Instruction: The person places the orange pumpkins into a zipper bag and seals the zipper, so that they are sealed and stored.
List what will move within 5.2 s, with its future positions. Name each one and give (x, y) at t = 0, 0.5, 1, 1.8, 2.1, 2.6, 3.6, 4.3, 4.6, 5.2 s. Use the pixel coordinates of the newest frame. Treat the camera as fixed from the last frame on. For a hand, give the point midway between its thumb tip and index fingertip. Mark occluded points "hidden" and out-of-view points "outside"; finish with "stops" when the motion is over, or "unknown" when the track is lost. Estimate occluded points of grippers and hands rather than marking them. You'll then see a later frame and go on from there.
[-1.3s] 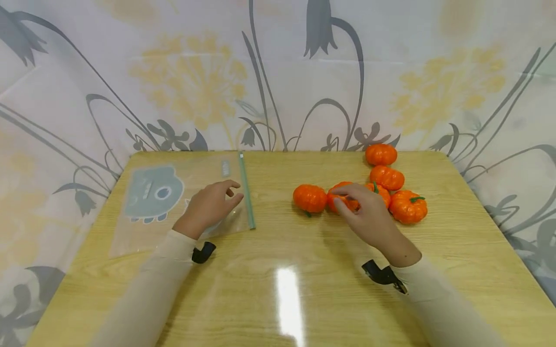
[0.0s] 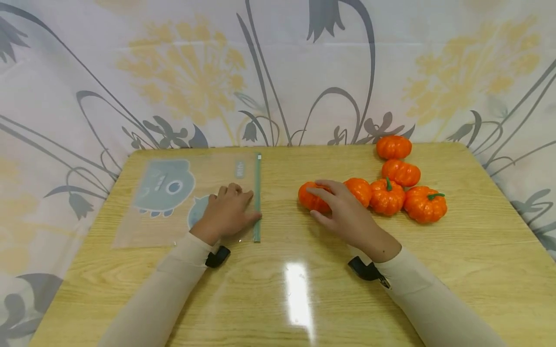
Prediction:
clear zipper bag with blue cartoon print: (195, 198) (202, 200) (212, 197) (219, 200) (221, 201) (224, 200) (229, 200) (236, 204) stops
small orange pumpkin: (314, 196) (313, 199) (312, 199) (311, 201) (309, 201) (300, 205) (297, 207) stops
left hand: (261, 202) (267, 211) (270, 213) (275, 218) (276, 216) (278, 215) (281, 204) (286, 207) stops

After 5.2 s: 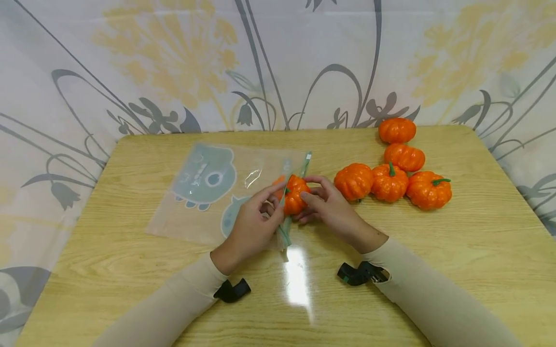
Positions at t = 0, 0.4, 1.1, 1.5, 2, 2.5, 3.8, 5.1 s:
small orange pumpkin: (291, 195) (289, 194) (287, 195) (285, 194) (282, 194) (278, 193) (273, 194) (273, 194)
right hand: (304, 185) (301, 187) (301, 191) (300, 190) (298, 191) (296, 194) (315, 180) (341, 166)

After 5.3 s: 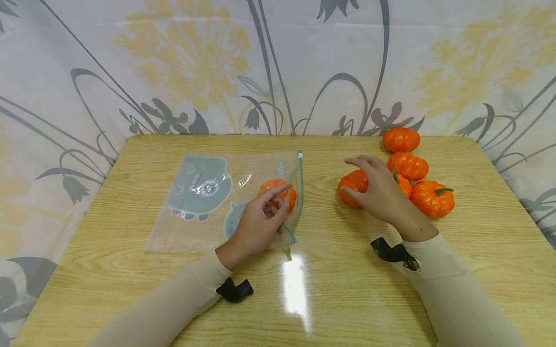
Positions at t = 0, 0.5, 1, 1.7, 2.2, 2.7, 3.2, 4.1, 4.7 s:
small orange pumpkin: (356, 188) (356, 188) (356, 189) (356, 190) (355, 189) (351, 186) (342, 184) (331, 185) (326, 185)
right hand: (346, 175) (348, 179) (350, 184) (350, 186) (350, 186) (347, 184) (338, 182) (328, 184) (323, 185)

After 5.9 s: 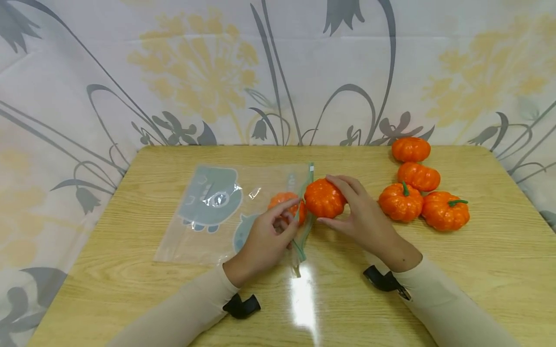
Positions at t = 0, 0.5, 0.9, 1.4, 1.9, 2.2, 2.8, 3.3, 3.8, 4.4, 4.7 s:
small orange pumpkin: (324, 199) (320, 201) (319, 202) (317, 204) (315, 204) (313, 204) (311, 204) (312, 204) (310, 203) stops

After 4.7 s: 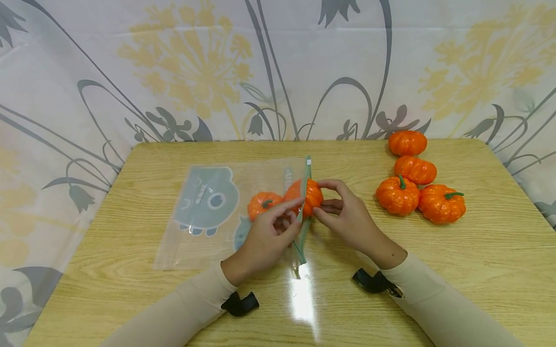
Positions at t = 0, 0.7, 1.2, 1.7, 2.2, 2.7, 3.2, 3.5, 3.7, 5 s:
small orange pumpkin: (303, 199) (299, 198) (293, 198) stops
right hand: (316, 197) (317, 197) (313, 201) (310, 204) (319, 198) (334, 184) (347, 177) (355, 172) (358, 171) (387, 175)

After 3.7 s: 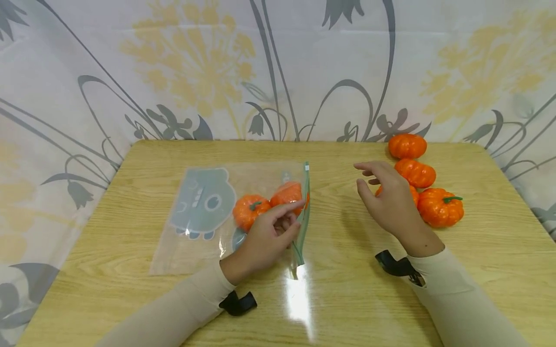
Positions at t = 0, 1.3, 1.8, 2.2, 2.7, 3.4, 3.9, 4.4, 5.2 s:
small orange pumpkin: (398, 199) (398, 199) (398, 199) (396, 199) (393, 199) (372, 203) (358, 199) (340, 201) (328, 200)
right hand: (358, 173) (386, 177) (391, 180) (392, 183) (387, 195) (366, 202) (353, 198) (337, 202) (325, 200)

